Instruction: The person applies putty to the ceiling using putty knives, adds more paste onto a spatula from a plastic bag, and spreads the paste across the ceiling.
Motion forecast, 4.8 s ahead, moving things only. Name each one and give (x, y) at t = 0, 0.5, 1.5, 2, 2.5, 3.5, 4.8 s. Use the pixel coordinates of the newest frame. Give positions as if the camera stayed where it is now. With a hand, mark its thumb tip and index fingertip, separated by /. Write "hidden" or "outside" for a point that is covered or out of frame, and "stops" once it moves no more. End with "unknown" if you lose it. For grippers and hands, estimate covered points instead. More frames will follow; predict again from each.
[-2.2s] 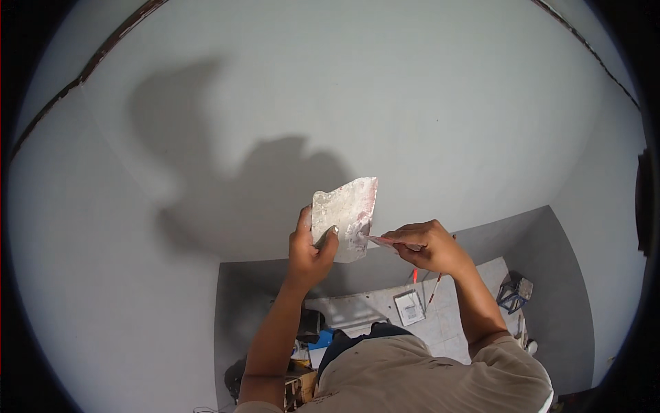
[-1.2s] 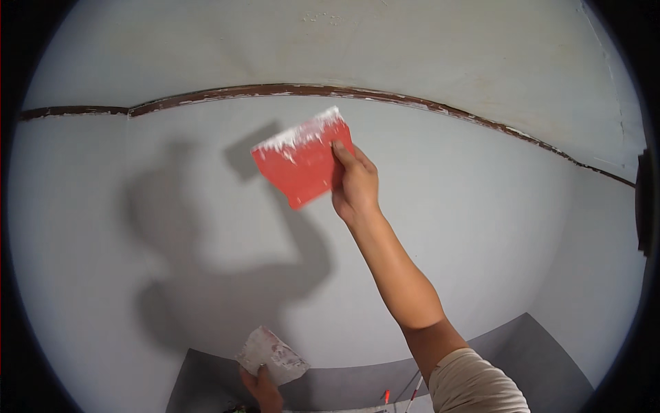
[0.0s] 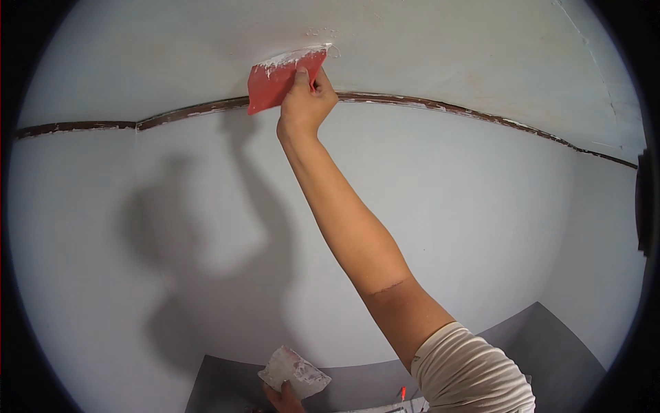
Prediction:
red plastic putty scraper: (284, 78) (294, 79) (271, 80) (287, 88) (279, 76) (254, 65) (367, 86)
white putty-covered scraper: (294, 373) (288, 378) (296, 384) (292, 385) (299, 383) (295, 392) (309, 392)
left hand: (286, 380)/(273, 373) (282, 388)/(269, 380) (291, 391)/(270, 382) (288, 392)/(268, 386) (293, 392)/(273, 387) (291, 401)/(270, 392) (306, 397)/(284, 391)
right hand: (301, 67)/(295, 59) (314, 69)/(315, 57) (294, 71)/(292, 60) (308, 79)/(310, 66) (297, 62)/(298, 51) (277, 49)/(271, 45) (370, 79)/(369, 75)

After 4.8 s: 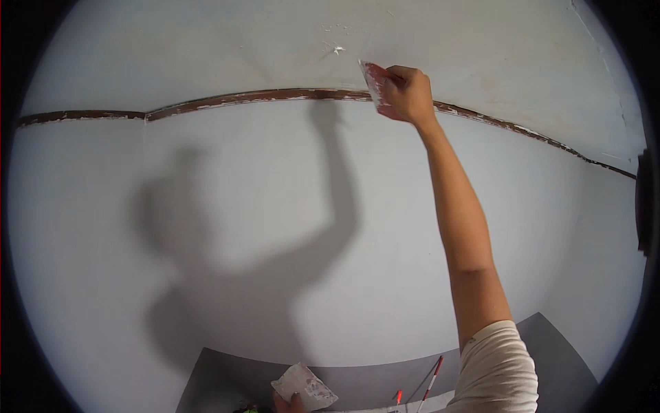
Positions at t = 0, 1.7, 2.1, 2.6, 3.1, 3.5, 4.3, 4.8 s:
red plastic putty scraper: (381, 89) (326, 86) (319, 63) (343, 77) (339, 33) (302, 43) (318, 49) (384, 36)
right hand: (384, 82)/(383, 77) (329, 87)/(335, 81) (325, 60)/(331, 55) (342, 78)/(348, 72) (313, 38)/(333, 21) (282, 58)/(318, 32) (303, 72)/(328, 33) (358, 51)/(396, 19)

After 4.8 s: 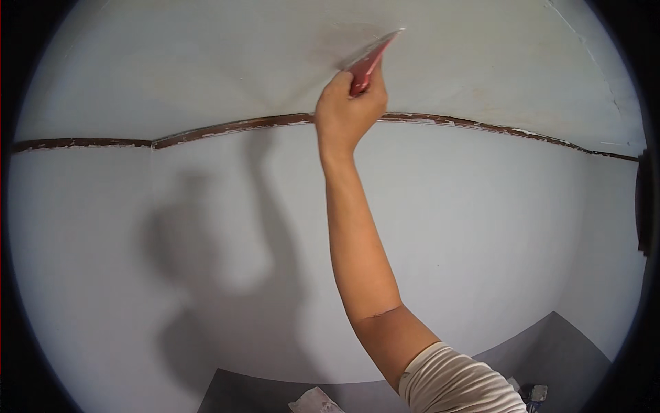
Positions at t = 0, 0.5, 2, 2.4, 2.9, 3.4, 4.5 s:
red plastic putty scraper: (369, 62) (244, 73) (454, 385) (452, 369) (439, 370) (452, 363) (529, 333)
white putty-covered scraper: (316, 403) (312, 402) (365, 407) (359, 400) outside (363, 404) outside
left hand: outside/(302, 407) outside/(302, 407) (353, 411)/(338, 404) outside/(336, 412) outside outside/(338, 406) outside
right hand: (347, 80)/(380, 43) (240, 111)/(259, 53) (468, 381)/(467, 379) (466, 364)/(461, 361) (452, 364)/(453, 358) (464, 361)/(463, 357) (510, 344)/(527, 333)

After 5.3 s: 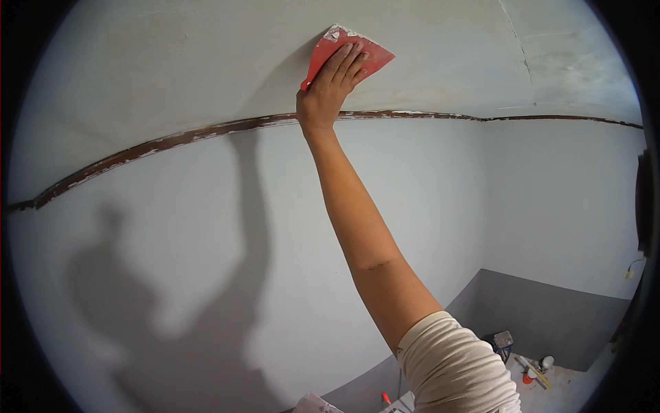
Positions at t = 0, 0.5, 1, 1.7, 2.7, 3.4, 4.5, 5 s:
red plastic putty scraper: (345, 58) (345, 65) (360, 71) (343, 83) (350, 80) (354, 76) (340, 75) (347, 71)
right hand: (317, 82)/(347, 44) (318, 86)/(338, 51) (351, 91)/(374, 56) (330, 110)/(343, 72) (335, 113)/(340, 71) (335, 107)/(348, 65) (325, 105)/(334, 61) (329, 103)/(342, 61)

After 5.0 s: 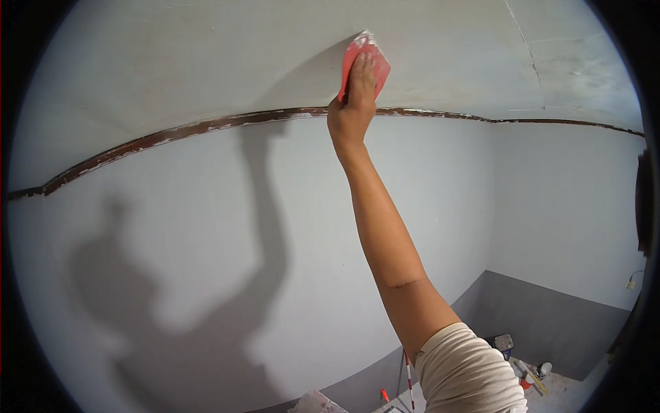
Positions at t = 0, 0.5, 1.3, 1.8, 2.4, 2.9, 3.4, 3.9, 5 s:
red plastic putty scraper: (364, 65) (368, 66) (364, 57) (359, 222) (431, 334) (436, 340) (435, 351) (430, 341) (415, 354)
white putty-covered scraper: hidden hidden hidden (311, 409) outside outside (378, 352) (376, 351) (373, 349)
right hand: (345, 95)/(360, 55) (362, 91)/(371, 52) (344, 90)/(362, 45) (362, 230)/(358, 211) (445, 331)/(442, 328) (456, 333)/(452, 331) (440, 359)/(440, 354) (438, 343)/(435, 340) (426, 359)/(413, 352)

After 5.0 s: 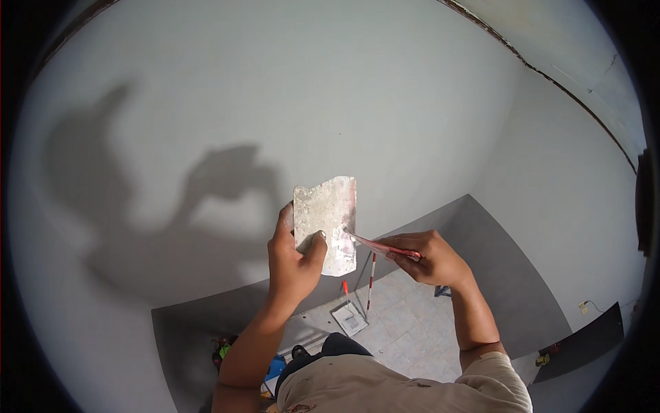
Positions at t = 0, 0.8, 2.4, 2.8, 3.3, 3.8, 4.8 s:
red plastic putty scraper: (384, 248) (442, 37) hidden outside outside hidden outside
white putty-covered scraper: (326, 223) (332, 280) (330, 310) (331, 312) (327, 307) stops
left hand: (318, 236)/(306, 201) (330, 291)/(306, 267) (325, 327)/(300, 295) (323, 323)/(317, 305) (317, 319)/(311, 300) (316, 318)/(298, 298) (316, 320)/(306, 306)
right hand: (397, 259)/(382, 243) (493, 42)/(484, 34) unknown

